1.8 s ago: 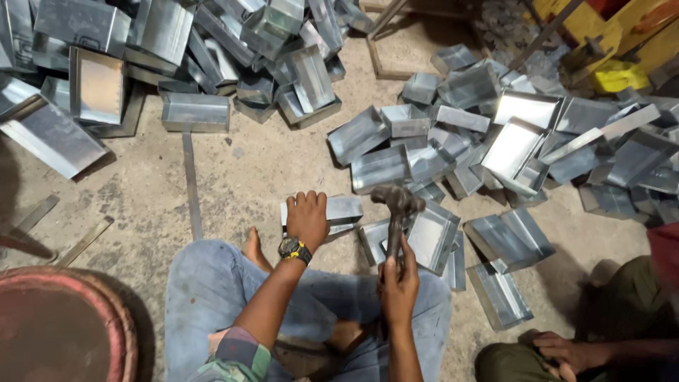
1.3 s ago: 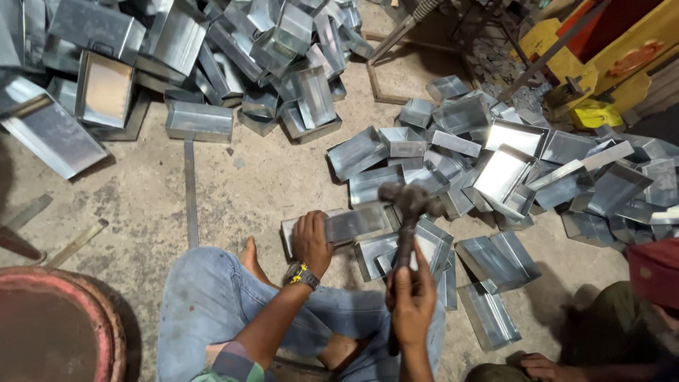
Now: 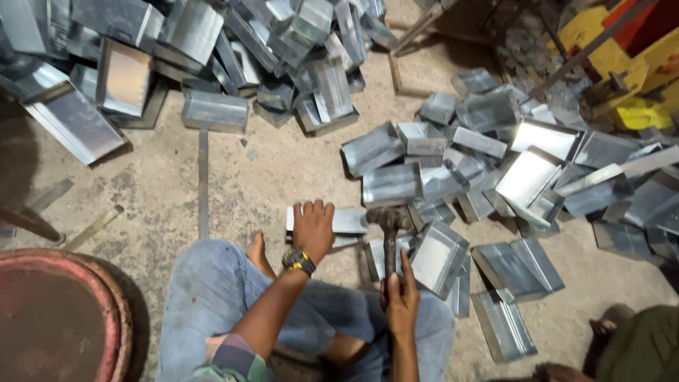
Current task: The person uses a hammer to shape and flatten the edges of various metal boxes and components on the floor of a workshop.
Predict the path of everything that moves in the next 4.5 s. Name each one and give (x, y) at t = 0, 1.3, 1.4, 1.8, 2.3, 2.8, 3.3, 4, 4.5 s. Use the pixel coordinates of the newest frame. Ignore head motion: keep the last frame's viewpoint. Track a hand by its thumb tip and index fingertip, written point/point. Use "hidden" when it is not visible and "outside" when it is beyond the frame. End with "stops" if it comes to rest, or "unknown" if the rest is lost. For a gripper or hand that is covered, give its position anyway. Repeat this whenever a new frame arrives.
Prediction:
metal hammer: (389, 239) (393, 251) (396, 249) (410, 251) (398, 260) (398, 256) (398, 259) (402, 258) (414, 243)
rectangular sheet metal box: (327, 223) (329, 231) (320, 246) (313, 36) hidden hidden hidden hidden hidden
rectangular sheet metal box: (372, 149) (372, 149) (372, 149) (372, 149) (372, 149) (372, 149) (380, 151) (335, 220) (331, 222)
left hand: (326, 223)/(328, 213) (317, 237)/(318, 218) (316, 250)/(310, 235) (279, 63)/(282, 75) (298, 212)/(293, 216) (299, 207)/(293, 211) (384, 183)/(369, 150) (322, 257)/(326, 246) (337, 221)/(321, 188)
right hand: (391, 274)/(400, 253) (389, 282)/(400, 262) (393, 277)/(403, 259) (401, 279)/(412, 265) (392, 281)/(403, 267) (393, 280)/(403, 266) (392, 284)/(403, 269) (394, 278)/(405, 269) (399, 280)/(417, 258)

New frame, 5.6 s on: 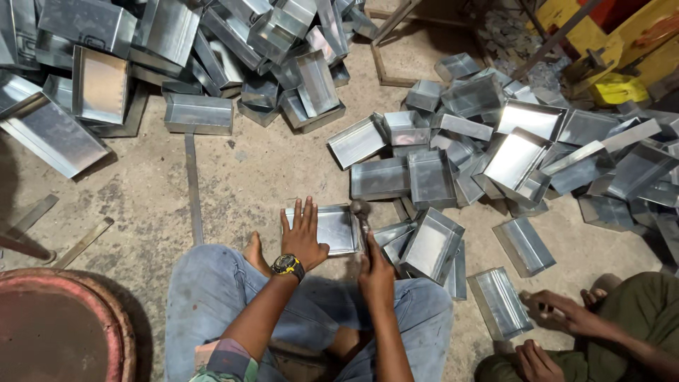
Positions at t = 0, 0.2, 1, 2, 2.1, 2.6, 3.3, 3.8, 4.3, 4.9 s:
metal hammer: (365, 226) (383, 233) (397, 230) (395, 224) (377, 224) (390, 237) (384, 230) (392, 234) (416, 238) (355, 235)
left hand: (325, 248)/(312, 205) (327, 248)/(312, 204) (329, 241)/(319, 215) (333, 250)/(317, 206) (334, 248)/(319, 204) (318, 210)/(319, 209) (324, 227)/(318, 207) (321, 225)/(317, 210) (292, 222)/(274, 202) (306, 228)/(298, 215)
right hand: (368, 255)/(375, 235) (378, 257)/(389, 235) (390, 260)/(404, 241) (388, 256)/(401, 236) (374, 251)/(383, 230) (385, 265)/(397, 245) (384, 258)/(393, 235) (386, 266)/(398, 244) (408, 271)/(421, 246) (349, 263)/(362, 237)

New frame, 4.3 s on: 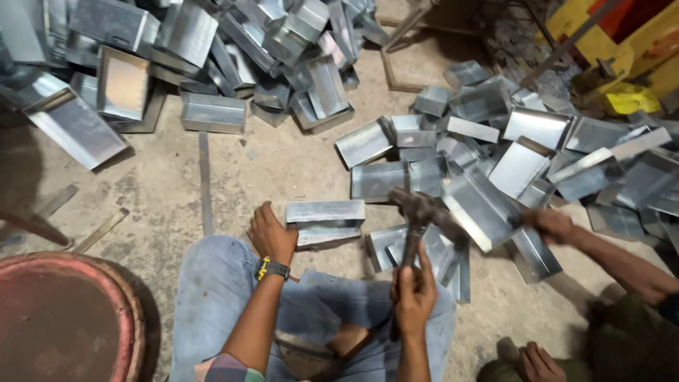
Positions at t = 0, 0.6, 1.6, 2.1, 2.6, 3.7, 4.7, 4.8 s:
metal hammer: (415, 233) (355, 229) (388, 218) (463, 231) (388, 223) (378, 235) (411, 241) (414, 244)
rectangular sheet metal box: (325, 219) (327, 217) (319, 208) (317, 219) (319, 217) (320, 218) (306, 76) (297, 4)
left hand: (295, 217)/(277, 196) (308, 224)/(301, 211) (309, 206)/(311, 182) (319, 214)/(319, 210) (318, 216)/(319, 210) (288, 229)/(277, 214) (287, 109)/(303, 108) (295, 70)/(280, 69)
right hand: (406, 266)/(420, 241) (349, 257)/(362, 232) (384, 252)/(398, 227) (440, 273)/(473, 246) (386, 261)/(399, 236) (374, 275)/(385, 251) (397, 270)/(412, 253) (400, 273)/(415, 256)

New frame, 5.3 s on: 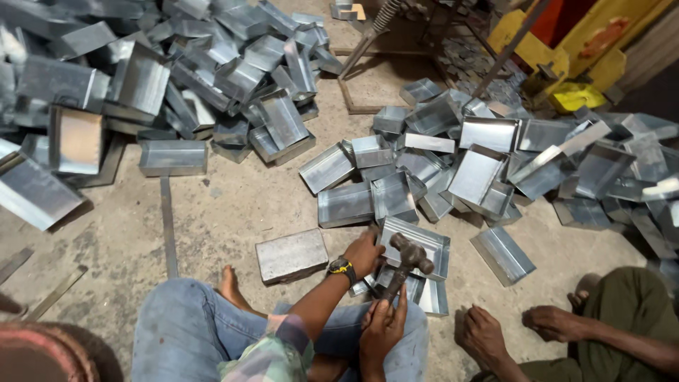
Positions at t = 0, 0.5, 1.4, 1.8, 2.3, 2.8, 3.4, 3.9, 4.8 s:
metal hammer: (401, 273) (382, 261) (351, 258) (363, 239) (354, 258) (368, 247) (374, 249) (350, 254) (344, 252)
rectangular sheet metal box: (415, 248) (293, 240) (295, 238) (289, 255) (298, 261) (295, 234) (295, 250) (291, 264) (288, 249)
left hand: (381, 260)/(383, 250) (269, 267)/(266, 259) (300, 236)/(285, 208) (292, 267)/(280, 231) (281, 242)/(278, 234) (306, 242)/(285, 208) (307, 263)/(288, 227) (285, 249)/(286, 235) (289, 257)/(287, 237)
right hand: (383, 301)/(401, 285) (369, 295)/(385, 276) (349, 286)/(359, 265) (353, 283)/(365, 261) (352, 287)/(361, 268) (360, 286)/(373, 264) (366, 290)/(380, 269) (350, 285)/(358, 266) (348, 283)/(353, 260)

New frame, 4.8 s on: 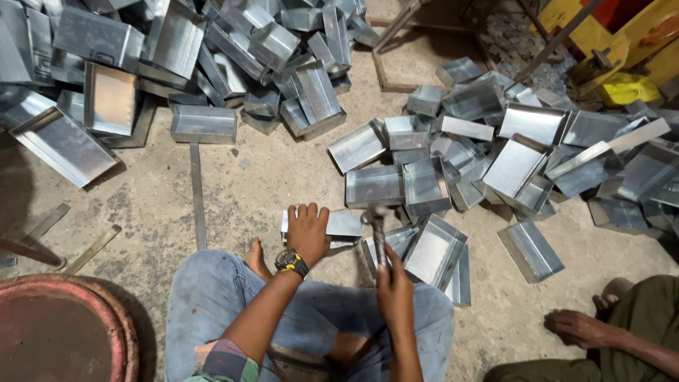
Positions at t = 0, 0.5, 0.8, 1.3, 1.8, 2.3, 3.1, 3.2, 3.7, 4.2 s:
metal hammer: (379, 233) (382, 234) (418, 242) (334, 243) (407, 227) (403, 237) (385, 244) (386, 236) (387, 246) (409, 251)
rectangular sheet metal box: (321, 226) (321, 227) (322, 228) (341, 227) (319, 228) (324, 223) (315, 238) (312, 229) (308, 244) outside
left hand: (322, 234)/(321, 214) (317, 229)/(320, 208) (289, 233)/(273, 214) (306, 242)/(298, 224) (318, 218)/(319, 210) (296, 223)/(292, 203) (317, 228)/(318, 220) (317, 231)/(318, 219) (303, 246)/(295, 231) (258, 50)/(241, 65)
right hand: (381, 265)/(387, 243) (382, 267)/(389, 243) (404, 282)/(421, 255) (335, 268)/(342, 240) (397, 275)/(417, 245) (398, 273)/(413, 247) (382, 273)/(392, 249) (384, 279)/(394, 255) (384, 277)/(394, 256) (401, 275)/(414, 258)

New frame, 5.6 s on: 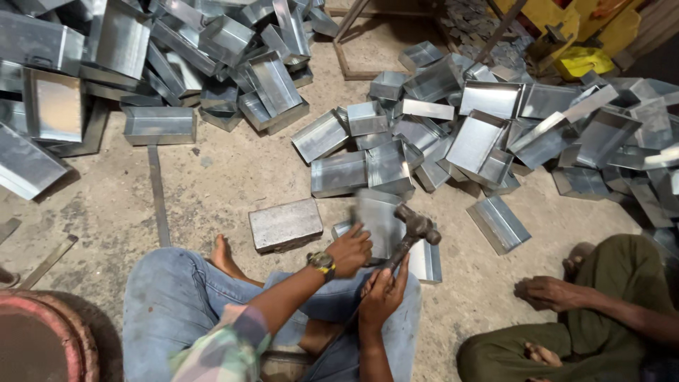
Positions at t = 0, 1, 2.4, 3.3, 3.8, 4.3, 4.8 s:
metal hammer: (406, 244) (359, 204) (363, 220) (332, 228) (354, 204) (355, 225) (331, 215)
rectangular sheet metal box: (379, 223) (287, 196) (286, 209) (282, 212) (286, 225) (279, 218) (275, 216)
left hand: (362, 255)/(361, 253) (298, 199)/(280, 171) (299, 220)/(281, 182) (296, 223)/(280, 186) (297, 244)/(280, 205) (278, 199)/(282, 192) (286, 222)/(285, 207)
right hand: (385, 268)/(406, 252) (351, 240)/(366, 219) (355, 261)/(369, 240) (337, 254)/(343, 230) (349, 241)/(358, 217) (353, 253)/(361, 233) (336, 247)/(341, 225)

